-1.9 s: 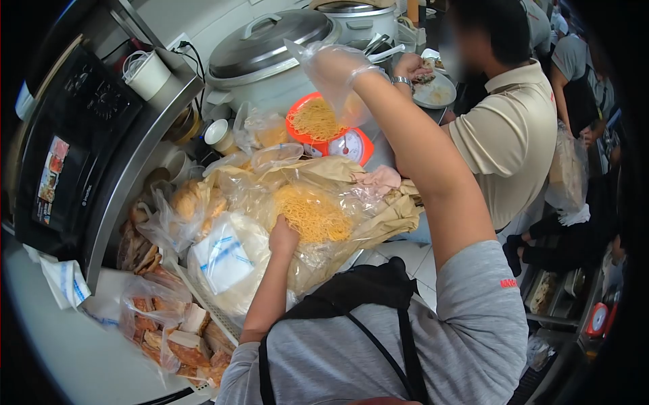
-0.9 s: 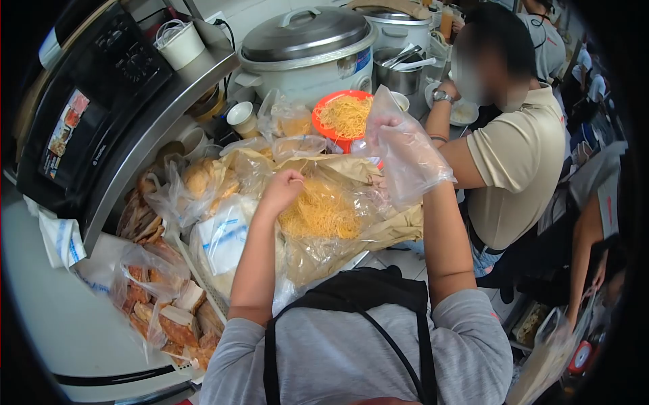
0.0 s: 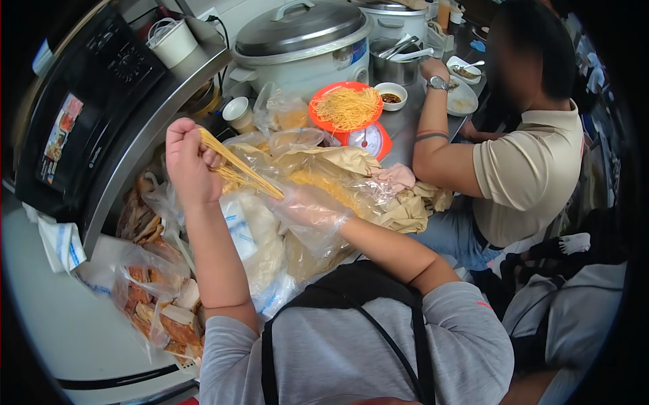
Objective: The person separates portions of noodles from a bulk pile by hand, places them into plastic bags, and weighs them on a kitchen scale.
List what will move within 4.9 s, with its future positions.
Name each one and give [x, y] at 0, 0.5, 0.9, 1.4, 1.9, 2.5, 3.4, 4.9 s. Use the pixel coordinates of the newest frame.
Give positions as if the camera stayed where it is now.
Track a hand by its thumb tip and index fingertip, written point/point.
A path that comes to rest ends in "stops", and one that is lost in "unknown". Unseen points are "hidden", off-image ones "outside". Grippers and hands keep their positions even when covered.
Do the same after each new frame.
small clear plastic bag: [309, 213] [341, 223] [341, 219] [334, 202] [360, 112] [360, 114] [323, 104] [249, 215]
portion of yellow noodles: [347, 106] [347, 106] [347, 106] [347, 106] [333, 111] [338, 105] [347, 95] hidden
small bunch of noodle strands: [233, 162] [244, 56] [337, 97] hidden hidden hidden hidden hidden
left hand: [197, 127]/[192, 122] [227, 12]/[225, 8] [339, 70]/[339, 68] [311, 90]/[308, 86] [330, 84]/[333, 90] [355, 132]/[354, 107] [293, 122]/[295, 120] [258, 221]/[257, 224]
right hand: [274, 202]/[274, 191] [320, 217]/[319, 211] [322, 214]/[320, 206] [314, 197]/[309, 186] [345, 111]/[345, 99] [335, 107]/[337, 105] [339, 93]/[335, 81] [248, 202]/[243, 220]

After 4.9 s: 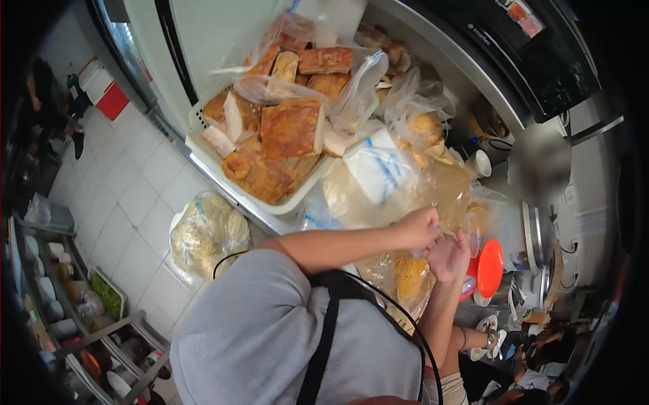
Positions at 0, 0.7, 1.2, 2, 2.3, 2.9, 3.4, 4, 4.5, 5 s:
small clear plastic bag: [446, 228] [446, 218] [451, 98] hidden hidden hidden hidden hidden hidden hidden
large clear noodle bag: [398, 283] [398, 283] [398, 283] [398, 283] [406, 274] [406, 277] [424, 279] [429, 266] [408, 267] [400, 265]
left hand: [439, 234]/[434, 231] [441, 225]/[448, 212] [452, 99]/[449, 90] [434, 151]/[432, 145] [441, 234]/[443, 224] [465, 230]/[467, 232] [418, 252]/[429, 238] [417, 256]/[426, 237] [446, 249]/[447, 236] [402, 249]/[401, 247]
right hand: [463, 232]/[443, 222] [440, 234]/[443, 225] [443, 256]/[449, 247] [449, 313]/[453, 307] [432, 311]/[436, 306] [431, 311]/[435, 307] [451, 292]/[454, 285] [457, 266]/[458, 266] [411, 286]/[421, 274] [400, 263]/[411, 248]

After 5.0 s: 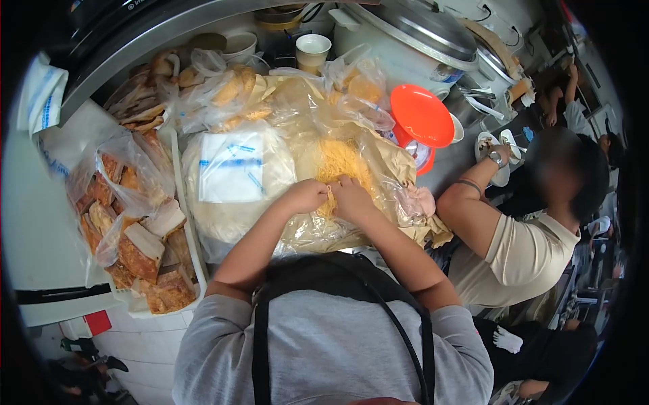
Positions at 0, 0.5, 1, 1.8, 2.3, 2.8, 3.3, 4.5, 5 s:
portion of yellow noodles: [338, 182] [373, 149] [484, 46] [424, 115] [436, 119] stops
bulk pile of yellow noodles: [342, 170] [342, 170] [342, 170] [342, 170] [342, 170] [354, 174] [335, 164] [369, 170] [449, 173]
left hand: [324, 196]/[322, 194] [322, 152]/[326, 152] [335, 172]/[333, 165] [334, 174]/[334, 167] [334, 171]/[333, 166] [340, 160]/[346, 148] [326, 148]/[321, 138] [347, 130]/[353, 127] [315, 139]/[320, 138]
right hand: [337, 206]/[331, 185] [384, 138]/[381, 119] [506, 32]/[490, 21] [420, 117]/[429, 93] [446, 101]/[456, 81] [343, 197]/[340, 189] [359, 168]/[360, 156] [347, 163]/[348, 148] [408, 90]/[411, 82]

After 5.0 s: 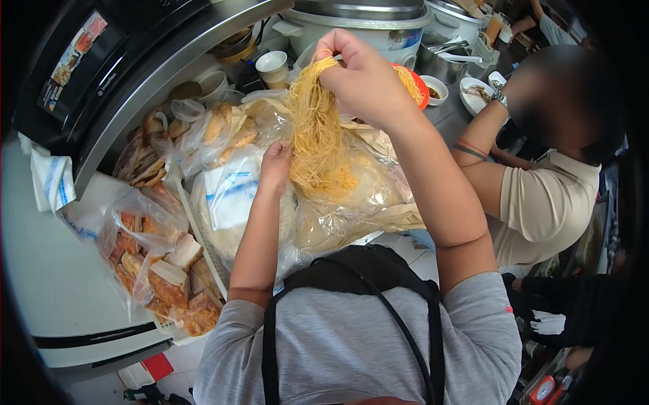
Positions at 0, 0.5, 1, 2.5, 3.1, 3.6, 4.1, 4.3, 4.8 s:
small bunch of noodle strands: hidden hidden hidden [291, 122] [258, 92] [293, 83] [316, 102] [290, 100] [278, 66]
bulk pile of yellow noodles: [316, 137] [321, 184] [324, 175] stops
left hand: [292, 147]/[297, 144] [281, 154]/[279, 146] [271, 164]/[262, 155] [270, 91]/[270, 94] [207, 17]/[215, 18] outside [304, 74]/[307, 77] [270, 45]/[276, 46] outside
right hand: [318, 75]/[318, 66] [329, 185]/[322, 169] [329, 164]/[330, 153] [312, 155]/[315, 148] [372, 185]/[373, 184] [316, 104]/[314, 83] [317, 118]/[321, 123] [338, 156]/[345, 165] [315, 121]/[318, 118]

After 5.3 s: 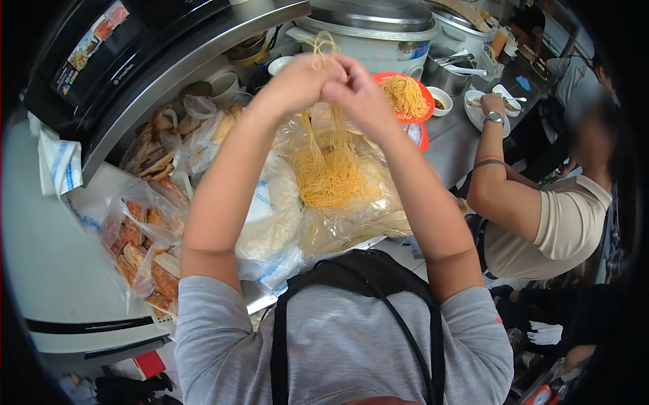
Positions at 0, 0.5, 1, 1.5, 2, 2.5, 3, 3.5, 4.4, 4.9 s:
small bunch of noodle strands: [324, 96] [291, 96] [317, 111] [321, 40] [416, 34] [405, 89] hidden hidden hidden hidden
small clear plastic bag: hidden hidden hidden hidden hidden hidden hidden hidden [251, 153] [281, 153]
large clear noodle bag: [350, 211] [350, 211] [350, 211] [342, 208] [341, 211] [337, 213] [339, 211] [345, 204] [351, 212] [351, 212]
left hand: [346, 69]/[345, 75] [275, 8]/[284, 18] [328, 97]/[324, 101] outside outside [418, 85]/[407, 77] [316, 82]/[312, 85] [246, 184]/[234, 178] [240, 167]/[244, 168] [270, 164]/[275, 167]
right hand: [324, 82]/[323, 64] [333, 149]/[330, 144] [328, 112]/[330, 105] [349, 188]/[352, 177] [361, 184]/[358, 179] [361, 184]/[358, 180] [356, 188]/[353, 180] [376, 162]/[378, 153] [409, 176]/[414, 179] [362, 161]/[364, 164]

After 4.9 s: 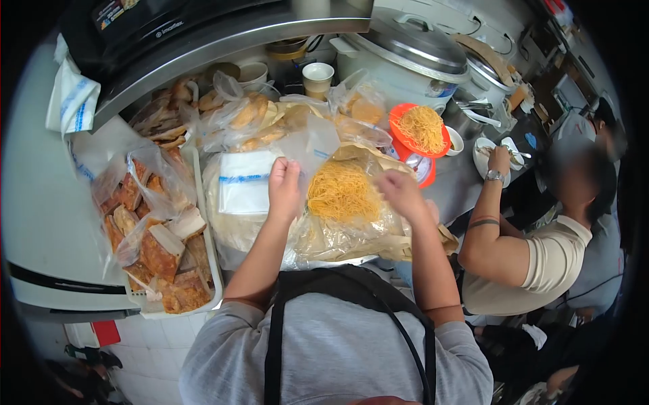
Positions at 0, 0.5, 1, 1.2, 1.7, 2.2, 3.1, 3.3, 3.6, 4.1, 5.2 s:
portion of yellow noodles: [422, 129] [422, 129] [422, 129] [422, 129] [422, 129] [422, 129] [417, 118] [420, 119] [426, 121] [434, 126] [358, 216]
small clear plastic bag: [307, 154] [336, 174] [326, 182] [338, 169] [366, 188] [370, 181] [443, 148] [426, 146] [427, 139] [458, 142] [383, 215]
left hand: [294, 162]/[297, 166] [310, 174]/[312, 176] [290, 161]/[283, 156] [348, 195]/[344, 192] [346, 197]/[341, 194] [394, 222]/[394, 218] [433, 118]/[429, 101] [432, 118]/[426, 113] [433, 124]/[420, 110] [382, 125]/[393, 127] [342, 190]/[347, 196]
right hand: [380, 180]/[380, 183] [363, 178]/[357, 176] [365, 182]/[364, 185] [342, 193]/[344, 194] [381, 180]/[391, 188] [382, 179]/[370, 177] [431, 137]/[442, 116] [410, 131]/[420, 111] [407, 126]/[414, 118] [450, 118]/[441, 106] [366, 205]/[349, 195]

